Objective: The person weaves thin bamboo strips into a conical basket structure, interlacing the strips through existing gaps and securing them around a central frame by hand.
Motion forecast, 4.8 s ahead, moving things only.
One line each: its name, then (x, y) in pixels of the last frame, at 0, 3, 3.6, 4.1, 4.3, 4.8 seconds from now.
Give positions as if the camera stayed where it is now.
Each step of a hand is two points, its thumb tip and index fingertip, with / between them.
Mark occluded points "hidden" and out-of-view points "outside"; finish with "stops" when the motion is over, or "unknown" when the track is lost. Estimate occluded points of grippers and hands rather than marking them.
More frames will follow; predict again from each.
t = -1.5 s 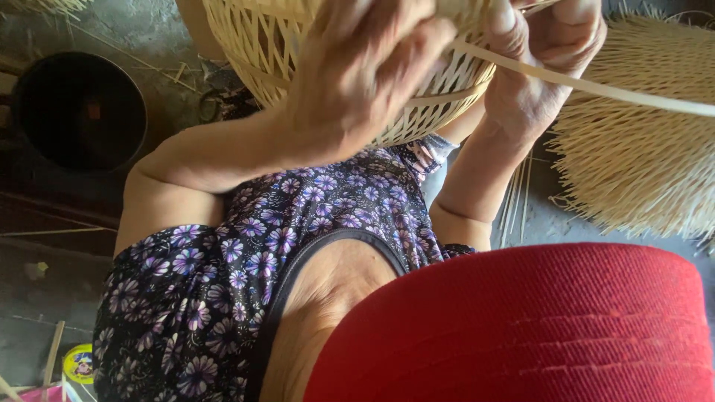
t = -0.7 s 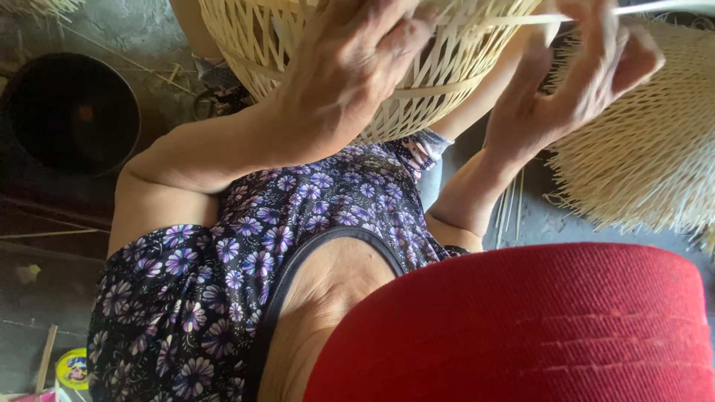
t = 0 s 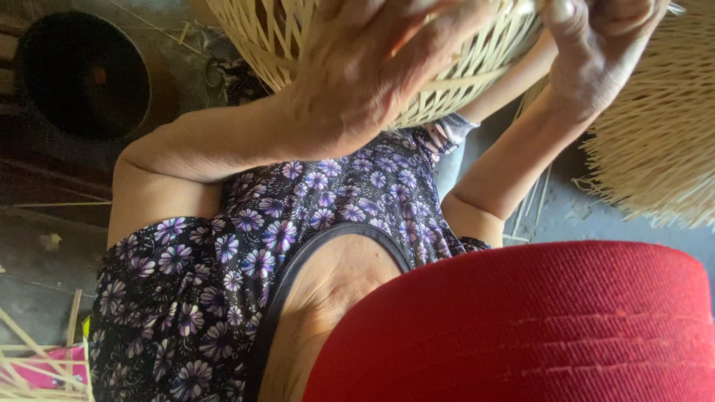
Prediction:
woven bamboo basket: (369, 45) (378, 27) (386, 22) (392, 21) (388, 25) (378, 29)
long thin bamboo strip: (603, 4) hidden (543, 9) stops
left hand: (428, 54)/(463, 2) (428, 38)/(426, 6) (404, 61)/outside (398, 41)/outside (397, 44)/outside (391, 97)/(378, 24)
right hand: (549, 13)/(589, 2) outside outside (471, 71)/(510, 2) (458, 76)/(493, 9) outside

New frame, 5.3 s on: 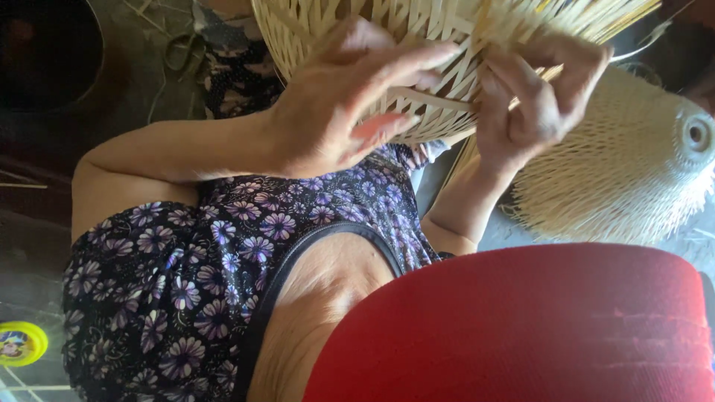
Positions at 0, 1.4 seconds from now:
left hand: (412, 117)/(430, 53) (401, 116)/(410, 25)
right hand: (483, 60)/(490, 55) (448, 80)/(467, 90)

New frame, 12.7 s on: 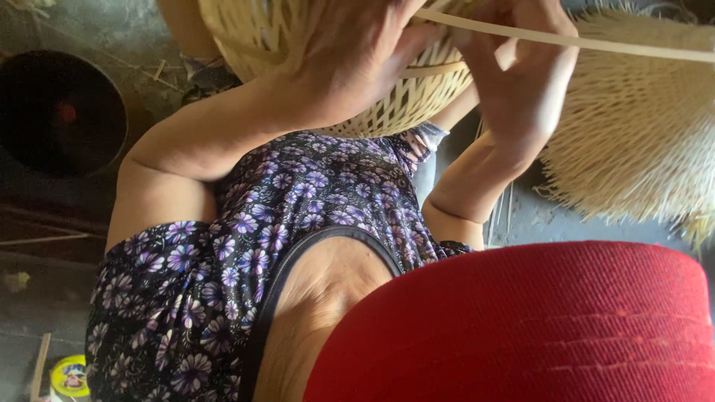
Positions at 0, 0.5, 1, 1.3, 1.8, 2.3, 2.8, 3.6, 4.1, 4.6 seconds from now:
woven bamboo basket: (357, 56) (356, 49) (363, 49) (361, 46) (359, 44) (358, 48) (357, 48) (363, 60) (359, 59) (372, 68)
long thin bamboo strip: hidden (537, 47) (541, 70) (538, 81) (535, 88) (521, 13) (561, 21) (592, 30) (523, 23) (583, 42)
right hand: (458, 18)/(477, 5) outside outside outside outside (449, 54)/(471, 40) (542, 26)/outside (526, 8)/(541, 5) (537, 32)/(559, 21) outside

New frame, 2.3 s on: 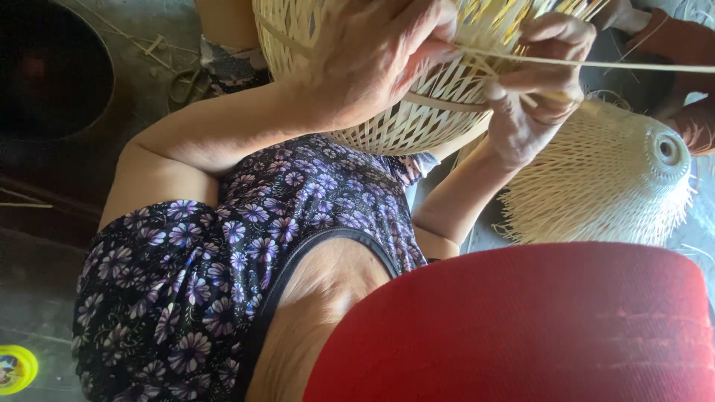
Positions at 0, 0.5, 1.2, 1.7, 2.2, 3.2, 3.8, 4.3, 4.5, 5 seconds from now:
woven bamboo basket: (402, 67) (403, 66) (401, 78) (398, 76) (407, 87) (409, 52) (410, 56) (413, 59) (419, 53) (416, 60)
long thin bamboo strip: (587, 64) (609, 76) (609, 90) (575, 73) (623, 96) hidden hidden hidden hidden (599, 94)
left hand: (442, 51)/(435, 28) (429, 59)/(442, 28) (432, 68)/(474, 32) (425, 70)/(459, 32) (453, 77)/(484, 48) (454, 66)/(474, 28) (453, 65)/outside (451, 68)/(468, 6) (453, 73)/(469, 11) (443, 36)/(446, 6)
right hand: (481, 88)/(501, 79) (567, 79)/(556, 46) (547, 62)/(557, 63) (553, 83)/(572, 78) (512, 46)/(528, 41) (484, 21)/(511, 3) (484, 6)/outside (490, 2)/outside (488, 11)/outside (465, 35)/(499, 11)

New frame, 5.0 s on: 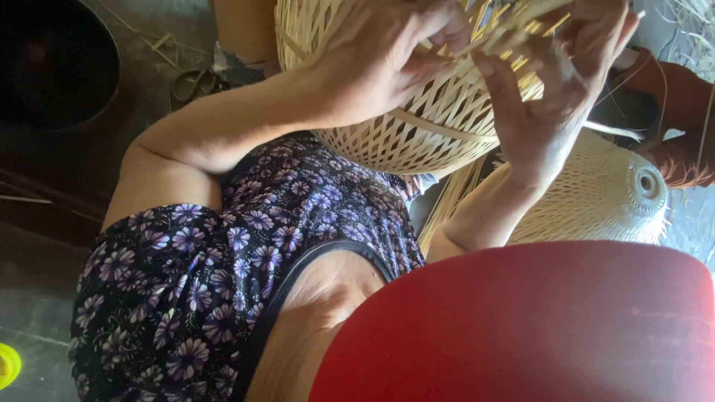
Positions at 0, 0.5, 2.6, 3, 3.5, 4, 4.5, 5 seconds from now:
woven bamboo basket: (419, 78) (408, 75) (441, 89) (392, 72) (403, 67) (396, 67) (375, 57) (374, 64)
right hand: (465, 58)/(499, 39) (457, 57)/(479, 39) (551, 94)/(611, 99) (543, 153)/(549, 145) (515, 126)/(541, 123) (503, 128)/(531, 126) stops

